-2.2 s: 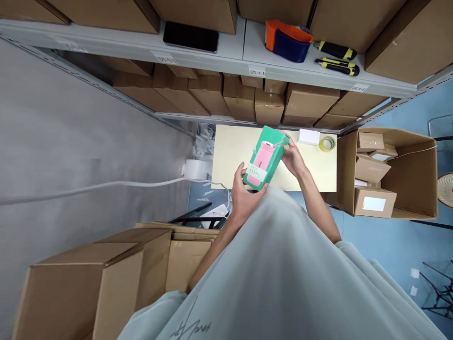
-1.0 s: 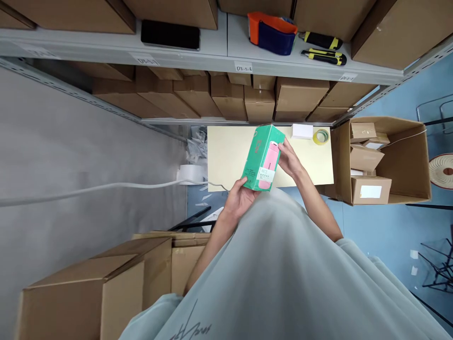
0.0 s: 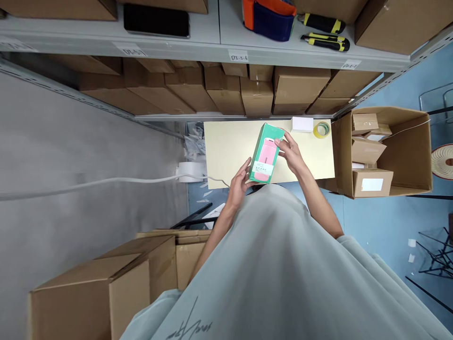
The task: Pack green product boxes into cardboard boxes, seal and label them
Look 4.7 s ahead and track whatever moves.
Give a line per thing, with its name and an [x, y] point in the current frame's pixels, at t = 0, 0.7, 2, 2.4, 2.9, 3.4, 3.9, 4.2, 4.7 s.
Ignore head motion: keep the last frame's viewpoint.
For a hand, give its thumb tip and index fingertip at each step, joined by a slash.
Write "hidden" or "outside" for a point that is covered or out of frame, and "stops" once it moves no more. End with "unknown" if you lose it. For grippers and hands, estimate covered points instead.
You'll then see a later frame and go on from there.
green product box: [267, 154] [265, 152] [270, 159] [267, 157] [266, 159] [265, 160] [258, 158] [260, 155] [256, 155]
left hand: [246, 169]/[251, 157] [243, 170]/[252, 157] [261, 180]/[258, 169] [257, 180]/[256, 170] [252, 180]/[247, 164] [258, 182]/[252, 165] [241, 175]/[251, 171] [247, 173]/[249, 165] [254, 179]/[247, 160]
right hand: [275, 139]/[274, 127] [271, 138]/[271, 125] [273, 138]/[273, 134] [282, 136]/[272, 132] [275, 144]/[272, 135] [273, 145]/[270, 137] [271, 143]/[263, 133] [267, 141]/[266, 131] [262, 157]/[259, 133]

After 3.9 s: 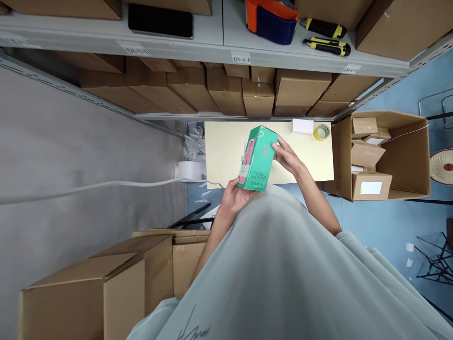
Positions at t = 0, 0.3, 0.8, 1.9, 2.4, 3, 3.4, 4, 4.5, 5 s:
green product box: [258, 159] [260, 156] [256, 156] [219, 142] [215, 140] [219, 139] stops
left hand: [241, 176]/[251, 172] [247, 174]/[249, 166] [254, 180]/[246, 161] [222, 158]/[211, 152] unknown
right hand: [271, 144]/[263, 135] [267, 143]/[267, 133] [262, 158]/[259, 134] [220, 131]/[228, 122] [212, 131]/[215, 122] [215, 169]/[219, 165] [206, 235]/[210, 225] outside outside outside

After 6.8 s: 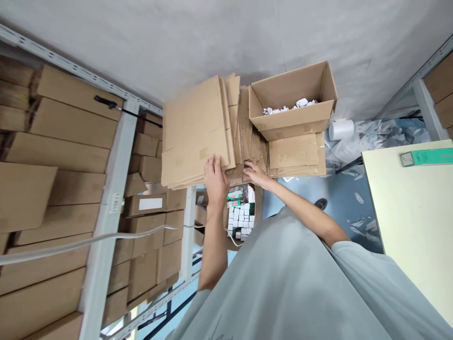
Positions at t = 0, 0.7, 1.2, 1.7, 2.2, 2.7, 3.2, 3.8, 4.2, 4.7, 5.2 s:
brown cardboard shipping box: [195, 132] [181, 127] [184, 126] [171, 109] [192, 130] [199, 136] [203, 137] [203, 139] [200, 141] [278, 136] [365, 142]
bunch of flattened cardboard boxes: [211, 134] [204, 127] [199, 129] [180, 117] [183, 140] [139, 165] [139, 165] [139, 165] [139, 165] [139, 165] hidden
left hand: [223, 174]/[220, 156] [210, 174]/[200, 151] [210, 172]/[201, 150] [178, 163]/[164, 141] [222, 174]/[219, 157] [226, 173]/[224, 163] [223, 174]/[227, 167] [226, 180]/[233, 171] [212, 182]/[213, 164] [225, 185]/[237, 175] [366, 155]/[349, 143]
right hand: [241, 170]/[240, 162] [237, 174]/[234, 166] [243, 167]/[240, 163] [228, 164]/[227, 161] [233, 157]/[233, 155] [228, 156]/[232, 153] [225, 154]/[231, 154] [223, 155]/[235, 153] [206, 167]/[221, 162] [290, 181]/[291, 157] outside

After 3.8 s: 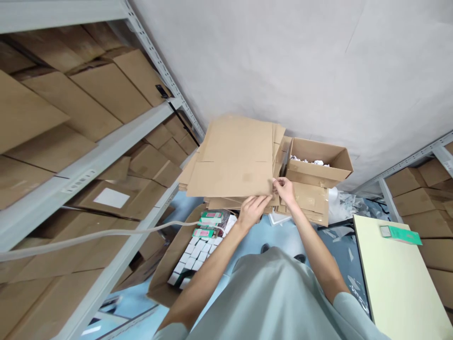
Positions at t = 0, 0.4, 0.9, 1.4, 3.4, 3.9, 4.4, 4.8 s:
brown cardboard shipping box: [234, 159] [232, 158] [321, 174] [415, 219] outside outside outside outside
left hand: [261, 200]/[270, 194] [248, 198]/[260, 182] [295, 200]/[308, 196] [388, 209]/[371, 200] [451, 255]/[437, 253] outside/[450, 259] outside [448, 283]/outside
right hand: [270, 178]/[274, 180] [265, 183]/[269, 182] [361, 209]/[346, 195] outside outside outside outside outside

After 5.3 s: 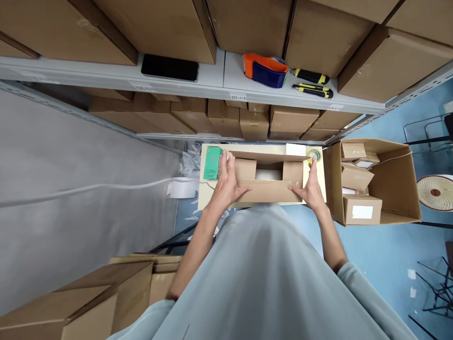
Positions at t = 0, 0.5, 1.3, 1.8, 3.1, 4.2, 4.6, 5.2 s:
brown cardboard shipping box: [269, 178] [267, 180] [264, 183] [265, 182] [260, 183] stops
orange and blue tape dispenser: [265, 70] [265, 70] [265, 70] [265, 70] [263, 69] [274, 170] [279, 175] [275, 184]
left hand: [253, 188]/[232, 152] [246, 181]/[240, 175] [243, 175]/[235, 164] [244, 174]/[235, 163] [259, 95]/[252, 75] [243, 176]/[247, 169] [245, 178]/[250, 170] [244, 187]/[248, 187]
right hand: [288, 184]/[314, 158] [293, 186]/[297, 180] [290, 175]/[297, 161] [291, 174]/[298, 161] [269, 83]/[272, 69] [277, 184]/[279, 179] [283, 191]/[281, 185] [279, 198]/[280, 193]

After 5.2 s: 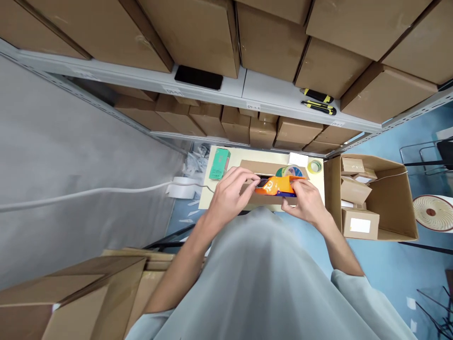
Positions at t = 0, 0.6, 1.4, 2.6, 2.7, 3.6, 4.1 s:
brown cardboard shipping box: [263, 179] [263, 179] [263, 179] [258, 183] [257, 183] [271, 181] [276, 179]
orange and blue tape dispenser: [280, 184] [271, 193] [264, 181] [263, 183] [262, 184] [287, 181] [330, 181]
left hand: [256, 181]/[258, 182] [231, 184]/[234, 188] [223, 179]/[223, 183] unknown
right hand: [283, 197]/[285, 193] [269, 206]/[285, 199] [255, 186]/[273, 187] [252, 189]/[271, 189] [252, 189]/[271, 190] [280, 189]/[293, 188] [333, 184]/[338, 185]

